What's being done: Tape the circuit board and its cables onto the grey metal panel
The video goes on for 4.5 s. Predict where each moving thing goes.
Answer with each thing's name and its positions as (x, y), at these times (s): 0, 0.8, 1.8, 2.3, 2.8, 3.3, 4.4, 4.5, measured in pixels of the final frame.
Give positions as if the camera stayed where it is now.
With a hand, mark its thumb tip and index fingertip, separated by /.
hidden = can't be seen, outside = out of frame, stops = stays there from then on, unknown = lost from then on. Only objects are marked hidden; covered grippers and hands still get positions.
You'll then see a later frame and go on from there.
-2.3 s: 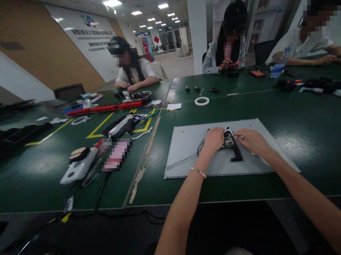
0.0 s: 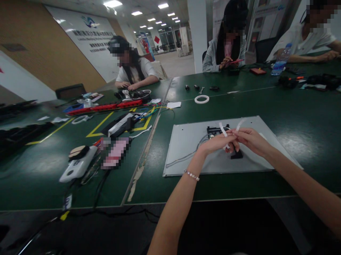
white tape strip: (223, 130) (213, 129) (202, 137) (202, 142) (201, 143) hidden (200, 143) (200, 143)
white tape strip: (239, 126) (232, 128) (234, 126) (225, 138) (207, 157) (211, 164) (230, 142) (229, 142)
left hand: (239, 135)/(242, 147) (230, 123)/(240, 121) (208, 135)/(207, 134) (203, 142)/(203, 133) (203, 141)/(202, 128) (204, 144)/(199, 143) (229, 142)/(228, 141) (230, 145)/(229, 143)
right hand: (234, 133)/(228, 133) (230, 135)/(231, 136) (230, 135)/(225, 133) (224, 143)/(220, 143) (214, 156)/(208, 153) (214, 157)/(206, 154) (232, 142)/(228, 144) (232, 142)/(229, 145)

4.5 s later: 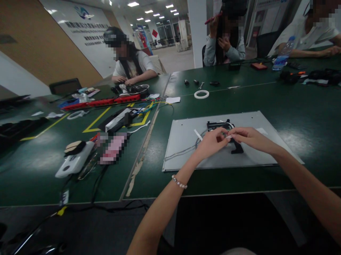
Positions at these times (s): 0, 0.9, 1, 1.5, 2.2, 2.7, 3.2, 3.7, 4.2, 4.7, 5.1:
white tape strip: (230, 137) (236, 143) (235, 143) (235, 143) (238, 141) (241, 140) (240, 141) stops
left hand: (231, 139)/(229, 137) (227, 146)/(225, 148) (227, 146)/(225, 148) (227, 147)/(224, 149) (229, 142)/(226, 142) (235, 146)/(236, 147) (236, 148)/(235, 147) (237, 148)/(235, 147) (236, 148)/(235, 145) (236, 148)/(235, 145) (230, 142)/(232, 139)
right hand: (232, 137)/(229, 140) (242, 141)/(242, 143) (242, 141)/(242, 143) (244, 140)/(242, 141) (244, 138)/(243, 139) (242, 141)/(242, 141) (243, 139)/(244, 137) (240, 138)/(243, 144) (239, 139)/(242, 144) (239, 138)/(243, 143) (244, 133)/(244, 138)

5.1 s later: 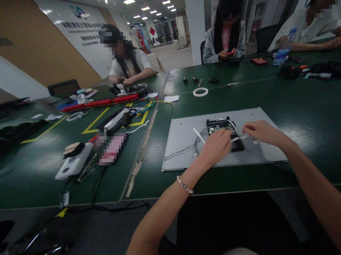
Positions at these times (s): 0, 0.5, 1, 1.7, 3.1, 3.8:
grey metal panel: (230, 140) (230, 140) (230, 140) (230, 140) (230, 140) (244, 136)
left hand: (230, 139)/(232, 137) (220, 136)/(223, 135) (227, 145)/(231, 145) (224, 143)/(225, 143) (201, 128)/(202, 128) (201, 130)/(202, 130)
right hand: (244, 130)/(245, 135) (248, 130)/(249, 132) (243, 135)/(243, 137) (253, 126)/(255, 130) (236, 170)/(222, 162) (239, 157)/(229, 150)

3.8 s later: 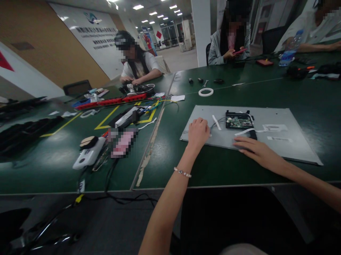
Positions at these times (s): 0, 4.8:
grey metal panel: (248, 132) (304, 98)

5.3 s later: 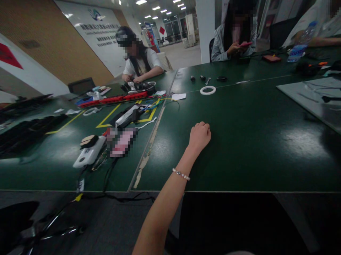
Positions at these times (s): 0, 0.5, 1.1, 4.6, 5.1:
circuit board with black bracket and cables: (322, 91) (313, 89) (250, 127) (245, 129) (245, 129)
white tape strip: hidden hidden (308, 95) (301, 101) (304, 101)
left hand: (208, 129)/(210, 131) (209, 129)/(210, 132) (210, 126)/(212, 123) (221, 138)/(225, 132) (221, 138)/(225, 132)

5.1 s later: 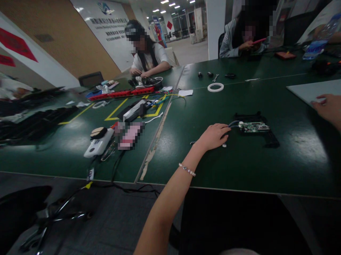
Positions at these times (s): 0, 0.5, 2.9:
white tape strip: (320, 101) (298, 95) (217, 133)
right hand: (313, 103)/(317, 100) (293, 101)/(290, 96) unknown

